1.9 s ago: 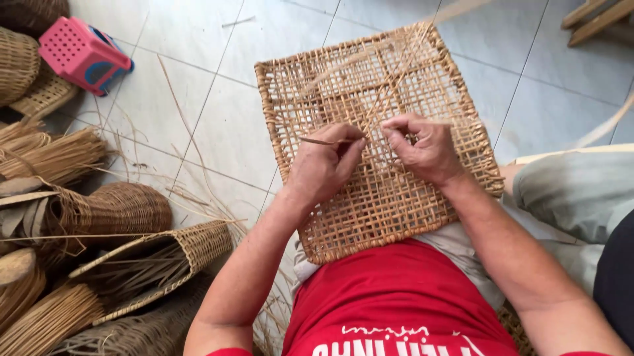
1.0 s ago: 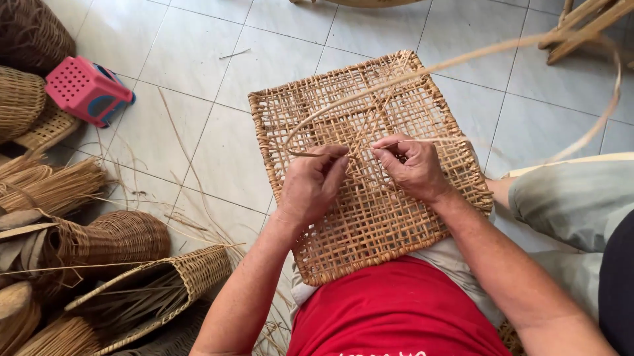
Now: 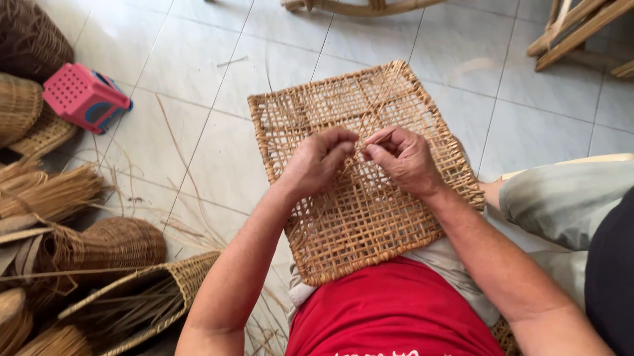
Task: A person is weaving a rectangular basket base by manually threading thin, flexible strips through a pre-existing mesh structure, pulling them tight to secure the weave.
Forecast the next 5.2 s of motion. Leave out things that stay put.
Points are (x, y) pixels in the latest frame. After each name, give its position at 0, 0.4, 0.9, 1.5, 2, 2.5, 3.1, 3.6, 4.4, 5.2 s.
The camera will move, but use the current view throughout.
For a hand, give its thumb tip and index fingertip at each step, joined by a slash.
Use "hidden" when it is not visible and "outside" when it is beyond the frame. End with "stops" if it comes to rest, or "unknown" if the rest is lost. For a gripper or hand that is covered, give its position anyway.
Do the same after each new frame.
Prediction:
square woven rattan mesh panel: (365, 173) (365, 176) (363, 172) (360, 167) stops
long thin rattan strip: (475, 65) outside (501, 210) (578, 313) outside (607, 347) (537, 258) (476, 173) (320, 108) (324, 112)
left hand: (351, 148)/(360, 140) (358, 160)/(356, 162) (359, 161)/(354, 165) (350, 151)/(353, 152) (353, 195)/(362, 174) (353, 211)/(369, 187) (354, 215)/(370, 189) (355, 214)/(370, 189) stops
right hand: (367, 149)/(365, 141) (365, 158)/(362, 150) (368, 157)/(369, 160) (375, 150)/(381, 159) (376, 156)/(383, 162) (365, 156)/(375, 163) (360, 154)/(368, 164) (360, 156)/(367, 160) (365, 158)/(369, 164) (363, 159)/(368, 165)

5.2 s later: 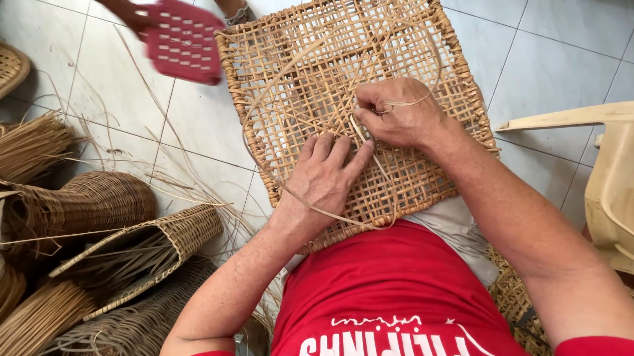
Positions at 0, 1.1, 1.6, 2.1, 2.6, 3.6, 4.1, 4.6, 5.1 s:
long thin rattan strip: (312, 47) (374, 81) (400, 168) (485, 310) (596, 281) (395, 5) (338, 109) (573, 248) outside
left hand: (353, 172)/(368, 143) (351, 176)/(364, 147) (353, 188)/(367, 155) (350, 206)/(371, 175) (357, 200)/(374, 169) (335, 116)/(330, 114) (340, 127)/(330, 123) (343, 133)/(337, 125) (354, 180)/(366, 166)
right hand: (360, 109)/(366, 116) (359, 111)/(374, 117) (360, 116)/(370, 118) (492, 85)/(495, 97) (479, 105)/(482, 115) (491, 109)/(495, 117) (495, 110)/(496, 114) (485, 116)/(489, 118) (397, 124)/(402, 134)

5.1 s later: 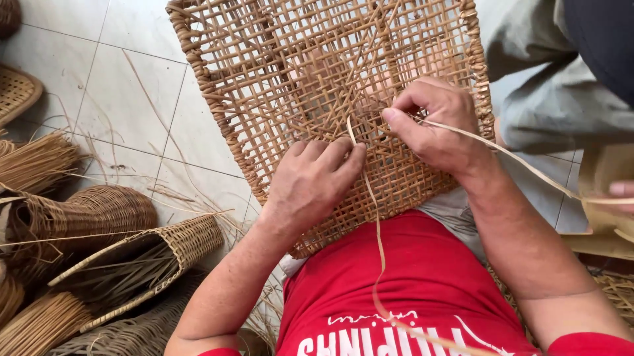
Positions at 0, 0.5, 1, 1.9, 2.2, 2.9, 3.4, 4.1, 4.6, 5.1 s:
long thin rattan strip: (456, 346) (547, 168) (450, 26) (352, 18) (342, 14) (331, 102) (467, 93) (271, 101) (356, 67) (356, 101)
left hand: (351, 162)/(362, 148) (357, 164)/(364, 151) (357, 164)/(364, 150) (355, 163)/(364, 151) (356, 162)/(366, 152) (338, 170)/(367, 156) (341, 107)/(336, 97) (349, 131)/(317, 123) (342, 127)/(326, 129) (341, 134)/(322, 128)
right hand: (388, 109)/(393, 119) (363, 102)/(374, 115) (356, 108)/(372, 114) (356, 113)/(367, 117) (354, 115)/(365, 120) (357, 120)/(367, 122) (360, 111)/(374, 117) (354, 113)/(364, 113) (360, 120)/(364, 119) (355, 118)/(354, 118)

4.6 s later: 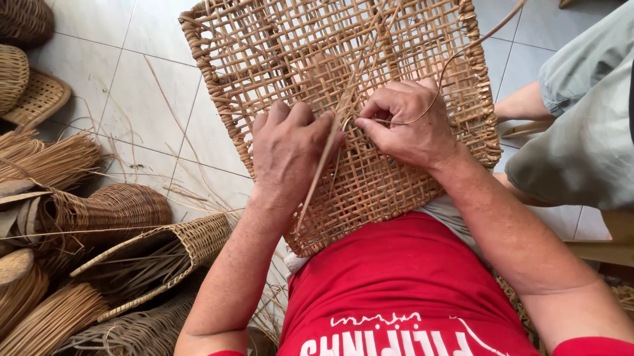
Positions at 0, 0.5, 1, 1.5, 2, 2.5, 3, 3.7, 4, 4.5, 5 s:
long thin rattan strip: (357, 69) (357, 101) (376, 92) (369, 101) (368, 63) (368, 58) (373, 51) (371, 51) (383, 62) (405, 73) (391, 76)
left hand: (342, 127)/(328, 129) (341, 134)/(324, 127) (340, 139)/(320, 117) (344, 137)/(321, 114) (352, 142)/(333, 131) (339, 102)/(346, 87) (334, 84)/(339, 69) (338, 86)/(344, 73) (339, 87)/(345, 74) (343, 94)/(344, 80) (340, 93)/(343, 87)
right hand: (361, 120)/(365, 119) (357, 118)/(355, 118) (361, 120)/(365, 121) (365, 118)/(369, 121) (376, 109)/(374, 112) (381, 92)/(382, 92) (369, 82)/(375, 81) (373, 90)/(379, 86) (374, 84)/(380, 83) (371, 98)/(376, 96) (366, 105)/(371, 101)

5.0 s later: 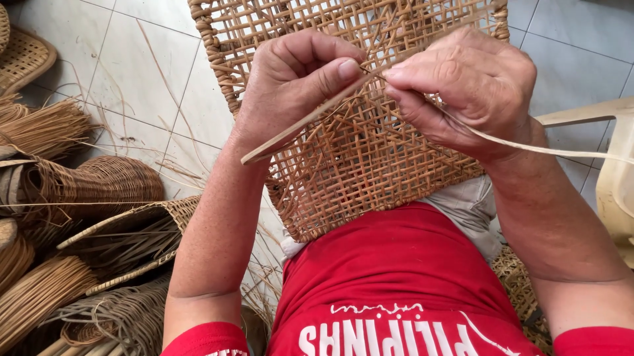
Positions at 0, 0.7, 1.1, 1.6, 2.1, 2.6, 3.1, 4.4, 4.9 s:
long thin rattan strip: (416, 49) (378, 103) (363, 17) (390, 13) (340, 55) (322, 53) (332, 45) (395, 58) (386, 51)
left hand: (356, 67)/(359, 60) (347, 156)/(347, 132) (373, 170)/(385, 148) (383, 170)/(388, 144) (375, 172)/(387, 143) (372, 174)/(385, 144) (372, 175)/(385, 145) (376, 172)/(386, 142) (275, 93)/(262, 64)
right hand: (385, 82)/(390, 78) (390, 99)/(391, 93) (390, 100)/(392, 97) (381, 102)/(386, 96) (389, 90)/(411, 98) (394, 87)/(398, 91) (389, 89)/(389, 96) (382, 94)/(383, 85) (378, 96)/(380, 90)

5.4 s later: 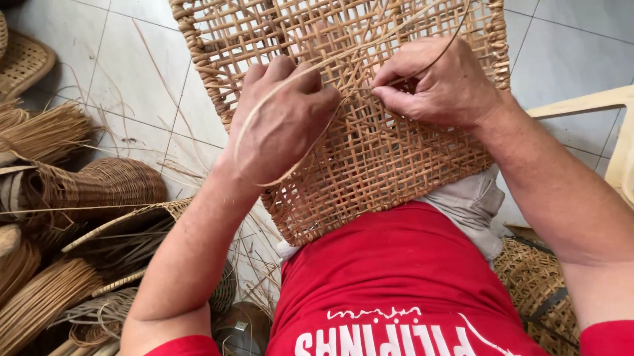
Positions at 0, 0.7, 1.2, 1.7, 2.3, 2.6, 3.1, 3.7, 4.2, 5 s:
long thin rattan strip: (376, 40) (365, 49) (251, 76) (361, 58) (352, 44) (331, 28) (341, 29) (371, 39) (376, 56) (357, 59)
left hand: (343, 104)/(319, 105) (344, 109)/(331, 111) (343, 130)/(340, 92) (332, 140)/(342, 116) (346, 66)/(359, 60) (368, 82)/(379, 70) (366, 72)/(372, 60) (337, 83)/(348, 65) (357, 151)/(355, 123) (377, 159)/(377, 130)
right hand: (376, 88)/(375, 84) (379, 86)/(376, 82) (377, 84)/(375, 80) (375, 84)/(373, 78) (390, 67)/(393, 70) (395, 60)/(403, 57) (387, 62)/(391, 60) (380, 88)/(385, 79) (381, 87)/(382, 86) (377, 80)/(400, 87)

